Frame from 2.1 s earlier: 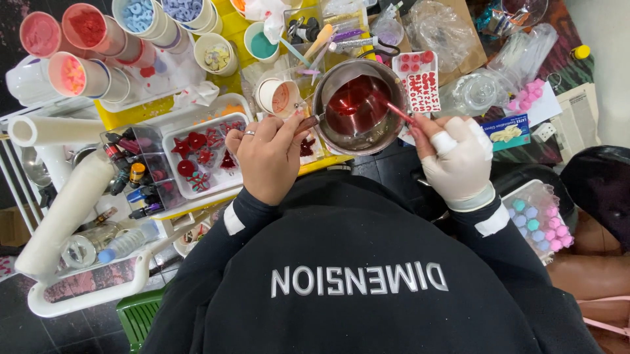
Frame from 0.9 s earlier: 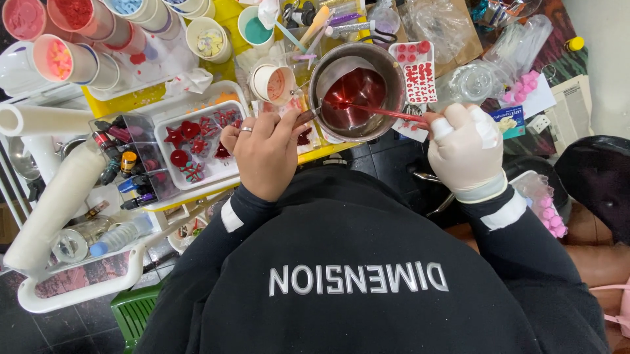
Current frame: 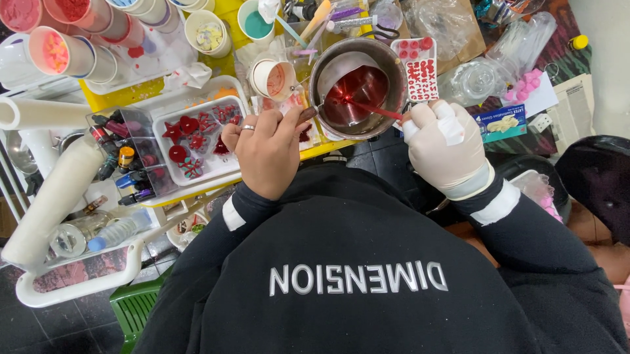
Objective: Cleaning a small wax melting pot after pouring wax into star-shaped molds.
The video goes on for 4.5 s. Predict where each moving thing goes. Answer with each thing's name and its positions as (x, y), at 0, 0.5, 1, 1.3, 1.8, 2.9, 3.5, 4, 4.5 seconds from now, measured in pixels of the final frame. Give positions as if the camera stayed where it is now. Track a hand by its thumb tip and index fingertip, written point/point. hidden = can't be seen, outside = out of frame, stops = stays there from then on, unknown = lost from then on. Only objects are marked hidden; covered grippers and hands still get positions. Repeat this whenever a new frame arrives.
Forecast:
thin red stirring tool: (378, 111) (375, 112) (373, 114) (377, 111) (373, 111) (407, 98) (403, 98) (398, 103) (400, 107)
left hand: (300, 121)/(297, 111) (301, 123)/(298, 107) (297, 121)/(296, 108) (299, 120)/(295, 109) (297, 118)/(295, 107) (294, 111)/(290, 102) (274, 120)/(245, 104) (305, 153)/(294, 124) (307, 148)/(301, 124)
right hand: (410, 130)/(406, 125) (409, 129)/(405, 122) (406, 125)/(402, 118) (412, 126)/(406, 114) (405, 126)/(403, 112) (438, 108)/(444, 98) (435, 109)/(439, 101) (428, 111)/(433, 103) (428, 115)/(436, 107)

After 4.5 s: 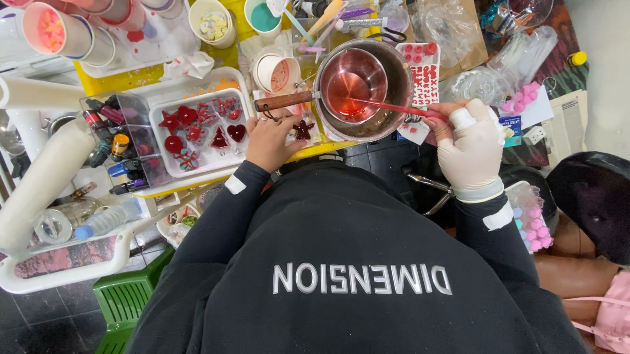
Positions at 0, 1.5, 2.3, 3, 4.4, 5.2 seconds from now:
thin red stirring tool: (400, 109) (407, 112) (374, 137) (371, 145) (399, 100) (400, 93)
angel-shaped mold with dark red wax: (302, 130) (290, 148) (293, 143) (295, 142) (280, 141) (238, 155)
left hand: (303, 145)/(298, 120) (309, 162)/(298, 135) (321, 160)/(310, 124) (321, 158)/(309, 122) (299, 150)/(286, 123) (268, 156)/(248, 134)
right hand: (427, 119)/(435, 112) (448, 115)/(449, 103) (411, 131)/(415, 119) (419, 137)/(411, 134) (437, 107)/(443, 105) (431, 106)/(437, 97)

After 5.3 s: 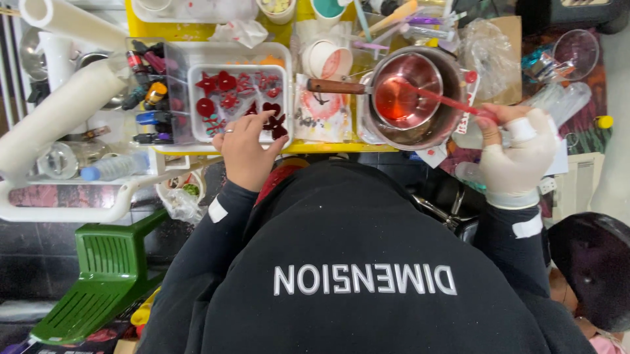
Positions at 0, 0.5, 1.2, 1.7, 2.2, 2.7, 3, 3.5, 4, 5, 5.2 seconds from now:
thin red stirring tool: (449, 101) (443, 91) (444, 96) (440, 99) (440, 96) (437, 99) (436, 98) (436, 98) (436, 102) (434, 116) (438, 116)
angel-shaped mold with dark red wax: (277, 126) (245, 138) (258, 134) (258, 131) (255, 125) stops
left hand: (287, 141)/(272, 113) (257, 151)/(241, 126) (267, 149)/(257, 124) (267, 146)/(259, 120) (266, 143)/(253, 118) (265, 140)/(253, 115) (263, 139)/(252, 114) (262, 143)/(246, 114) (276, 140)/(264, 129) (330, 102)/(324, 67) (342, 106)/(343, 87)
right hand: (476, 121)/(484, 114) (473, 117)/(484, 108) (476, 124)/(484, 115) (474, 129)/(482, 116) (472, 117)/(480, 111) (470, 120)/(476, 114) (469, 126)/(475, 113) (469, 121)/(477, 113) (470, 130)/(475, 117) (460, 130)/(464, 121) (453, 128)/(463, 123)

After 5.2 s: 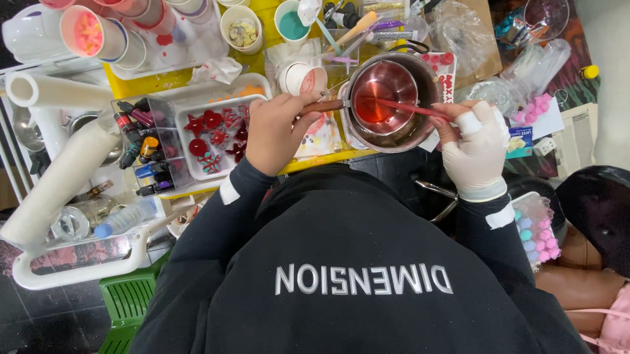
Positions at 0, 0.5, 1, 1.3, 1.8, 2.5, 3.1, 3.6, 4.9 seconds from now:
small steel melting pot with wooden handle: (384, 97) (387, 104) (384, 102) (384, 103) (386, 96) (382, 94) (380, 94) (382, 95) (380, 85)
thin red stirring tool: (413, 109) (412, 118) (416, 102) (425, 96) (430, 108) (425, 112) (425, 114) (430, 113) (445, 117)
left hand: (318, 117)/(315, 99) (325, 123)/(325, 107) (321, 124)/(322, 107) (322, 123)/(321, 105) (323, 112)/(320, 94) (319, 110)/(317, 93) (320, 111)/(317, 94) (324, 116)/(317, 93) (314, 135)/(308, 120)
right hand: (431, 118)/(439, 112) (428, 126)/(435, 126) (433, 112)/(438, 112) (445, 110)/(446, 109) (467, 112)/(469, 104) (457, 114)/(456, 110) (454, 119)/(457, 109) (459, 116)/(457, 109) (486, 130)/(490, 135)

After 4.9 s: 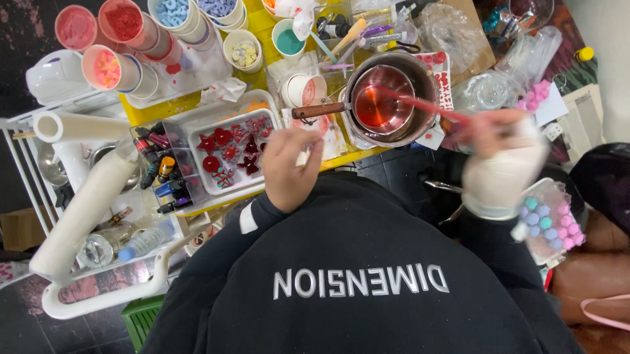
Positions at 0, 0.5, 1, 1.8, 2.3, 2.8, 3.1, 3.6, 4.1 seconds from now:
thin red stirring tool: (433, 108) (316, 123) (271, 26) (320, 37) (313, 37) stops
white paper towel: (224, 90) (224, 90) (224, 90) (224, 90) (222, 71) (196, 57) (192, 69) (273, 126) (306, 141)
left hand: (315, 140)/(308, 127) (323, 128)/(328, 123) (279, 30)/(275, 21) (318, 37)/(314, 33) (218, 74)/(215, 61) (187, 69)/(180, 59) (165, 94)/(149, 74) (255, 106)/(246, 94) (265, 104)/(270, 99)
right hand: (477, 117)/(482, 121) (363, 150)/(370, 135) (410, 134)/(408, 114) (403, 132)/(400, 114) (400, 122)/(395, 108) (395, 114)/(388, 102) (369, 107)/(363, 95) (275, 150)/(275, 94) (333, 104)/(325, 100)

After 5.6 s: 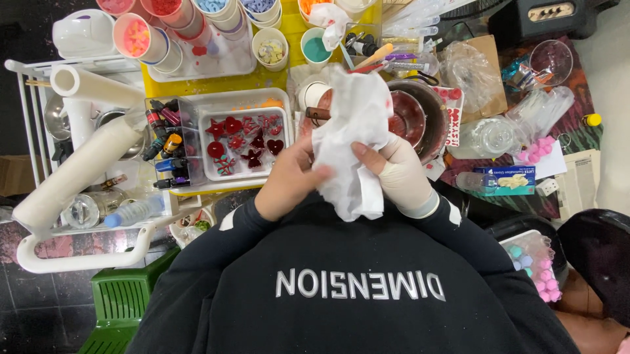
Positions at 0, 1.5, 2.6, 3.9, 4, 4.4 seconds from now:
small steel melting pot with wooden handle: (405, 118) (402, 125) (417, 122) (365, 112) (358, 117) (329, 118)
white paper towel: (352, 143) (509, 141) (529, 146) (492, 134) (485, 136) (468, 137)
left hand: (332, 169)/(336, 136) (348, 129)/(347, 96) (365, 142)/(357, 144) (316, 131)/(306, 142) (308, 135)/(307, 139) (283, 150)/(286, 148)
right hand: (361, 145)/(349, 136) (526, 148)/(541, 132) (543, 149)/(558, 133) (507, 141)/(512, 117) (503, 140)/(509, 117) (481, 141)/(489, 124)

